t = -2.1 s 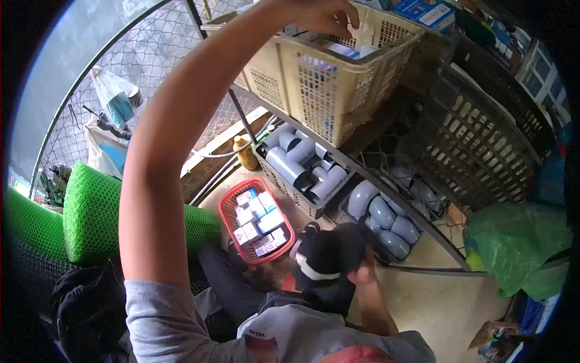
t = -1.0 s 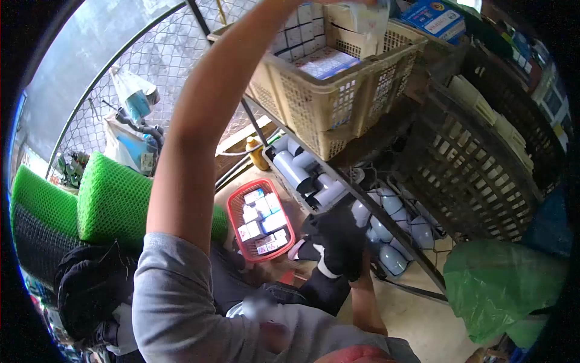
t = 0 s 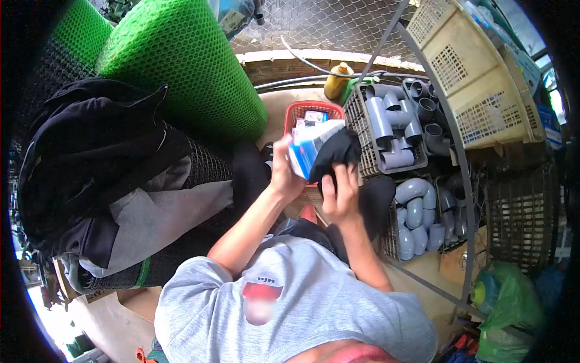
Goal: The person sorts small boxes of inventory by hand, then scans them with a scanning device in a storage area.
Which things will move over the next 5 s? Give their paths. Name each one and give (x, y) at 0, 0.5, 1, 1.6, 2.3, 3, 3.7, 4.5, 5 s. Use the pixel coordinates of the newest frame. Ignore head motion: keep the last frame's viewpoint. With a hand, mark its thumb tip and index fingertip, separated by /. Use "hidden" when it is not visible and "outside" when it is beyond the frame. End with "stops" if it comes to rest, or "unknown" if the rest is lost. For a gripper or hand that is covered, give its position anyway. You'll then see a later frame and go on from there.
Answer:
black cloth: (336, 152) (332, 165) (328, 174) (327, 179) (323, 146) (316, 152) (334, 144) stops
small white and blue box: (313, 148) (316, 154) (320, 146) (304, 170) (316, 179) (300, 124) (300, 122) (295, 129) (295, 129)
left hand: (293, 139)/(322, 134) (313, 159)/(307, 134) (313, 150)/(314, 127) (300, 155)/(303, 143) (315, 149)/(312, 137) (310, 124)/(299, 109) (304, 123)/(299, 115) (301, 134)/(296, 129) (303, 138)/(296, 135)
right hand: (329, 177)/(335, 155) (316, 194)/(319, 171) (318, 204)/(317, 198) (325, 194)/(322, 192) (327, 156)/(322, 154) (327, 151)/(324, 148) (340, 148)/(339, 149) stops

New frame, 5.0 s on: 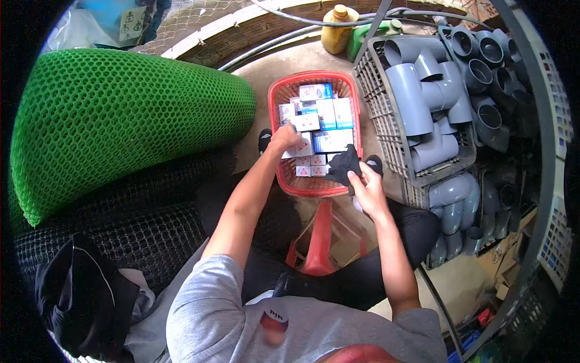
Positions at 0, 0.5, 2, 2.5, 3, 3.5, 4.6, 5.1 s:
black cloth: (343, 166) (319, 203) (251, 186) (241, 186) (234, 291) (318, 343) (345, 345) (361, 345)
small white and blue box: hidden hidden hidden hidden hidden (327, 333) (373, 318) (356, 345)
left hand: (299, 134)/(290, 127) (302, 205)/(322, 197) (247, 188)/(249, 171) (236, 188)/(239, 173) (233, 309)/(237, 276) (310, 353)/(322, 345) (338, 357)/(351, 341) (339, 350)/(360, 340)
right hand: (350, 172)/(348, 169) (322, 233)/(326, 219) unknown

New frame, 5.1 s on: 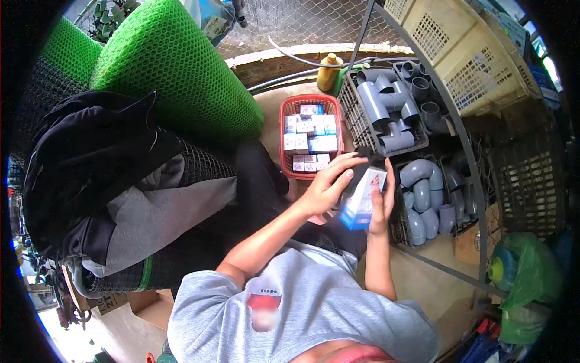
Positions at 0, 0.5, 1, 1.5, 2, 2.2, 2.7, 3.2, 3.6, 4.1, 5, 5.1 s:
black cloth: (364, 162) (339, 153) (287, 148) (274, 138) (276, 140) (275, 140) (279, 145) (274, 142) (270, 137) (268, 135) (313, 108) (325, 123)
small white and blue box: (363, 197) (365, 169) (331, 112) (304, 110) (304, 116) stops
small white and blue box: hidden hidden hidden hidden hidden hidden hidden hidden outside outside (318, 157) (334, 156)
left hand: (351, 176)/(363, 163) (347, 172)/(350, 156) (280, 145)/(280, 139) (273, 141)/(274, 137) (276, 143)/(276, 139) (275, 142)/(275, 139) (272, 135)/(275, 135) (271, 131)/(274, 131) (265, 128)/(267, 128) (260, 126)/(262, 125) (316, 141)/(324, 122) (322, 146)/(330, 129)
right hand: (376, 187)/(387, 162) (362, 169)/(392, 160) (324, 115)/(340, 97) (294, 113)/(307, 99) (296, 119)/(307, 105) (296, 115)/(310, 101) (342, 115)/(346, 104) unknown

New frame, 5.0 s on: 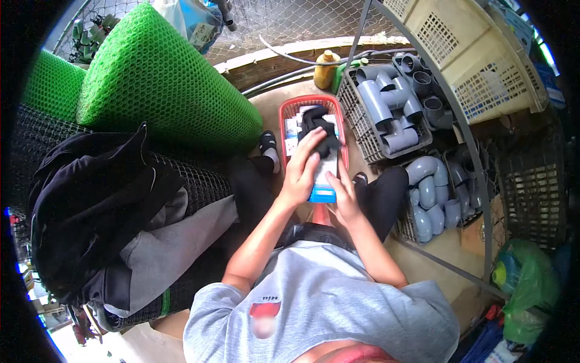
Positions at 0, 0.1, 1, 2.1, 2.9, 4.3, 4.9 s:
black cloth: (318, 130) (331, 144) (343, 163) (335, 186) (324, 178) (293, 177) (295, 174)
small white and blue box: (324, 177) (341, 175) (355, 175) (351, 187) (339, 193) (288, 125) (289, 126)
left hand: (323, 165)/(330, 144) (329, 170)/(337, 151) (342, 191)/(350, 159) (336, 205)/(338, 191) (325, 195)/(323, 181) (292, 178)/(296, 171) (294, 178)/(297, 171)
right hand: (336, 171)/(334, 152) (351, 162)/(347, 143) (361, 172)/(352, 153) (353, 182)/(338, 178) (342, 186)/(339, 178) (278, 117)/(288, 105) (287, 128)/(290, 115)

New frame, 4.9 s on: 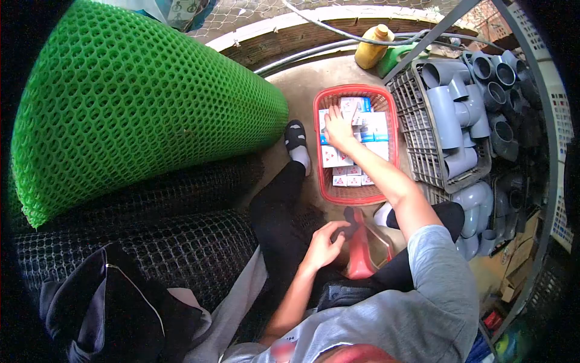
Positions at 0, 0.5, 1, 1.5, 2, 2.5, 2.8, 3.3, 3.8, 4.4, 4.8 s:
black cloth: (345, 227) (343, 228) (345, 228) (346, 228) (346, 229) (348, 229) (337, 233) (428, 264) (469, 261) (488, 257) (495, 260)
right hand: (326, 132)/(330, 114) (330, 141)/(329, 115) (333, 141)/(327, 124) (335, 143)/(329, 128) (336, 148)/(329, 133) (333, 152)/(330, 139) (332, 199)/(328, 190) (440, 265)/(437, 246) (457, 270)/(459, 262) (482, 258)/(476, 266) (492, 275)/(495, 265)

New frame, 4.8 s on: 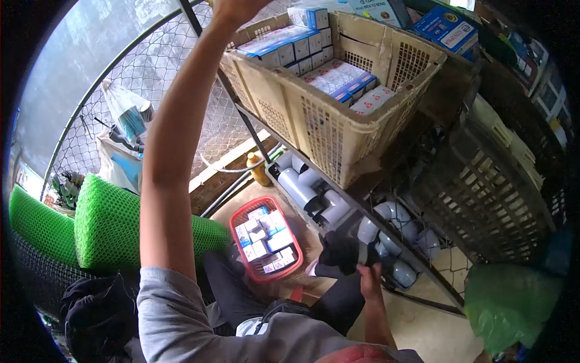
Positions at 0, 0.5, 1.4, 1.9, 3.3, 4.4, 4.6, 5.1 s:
black cloth: (346, 251) (253, 262) (217, 281) (229, 298) (292, 252) (278, 254) (276, 256) (302, 271)
small white and blue box: (286, 74) (239, 230) (209, 290) (239, 314) (246, 204) (254, 212) stops
left hand: outside (223, 253)/(236, 225) (224, 298)/(208, 295) (241, 304)/(237, 287) (243, 207)/(239, 215) (248, 216)/(238, 216) (251, 237)/(253, 234) (220, 67)/(226, 56)
right hand: (357, 263)/(355, 255) (262, 287)/(257, 251) (216, 290)/(218, 285) (232, 307)/(227, 293) (296, 249)/(293, 249) (279, 253)/(277, 253) (277, 258)/(277, 259) (301, 275)/(305, 272)

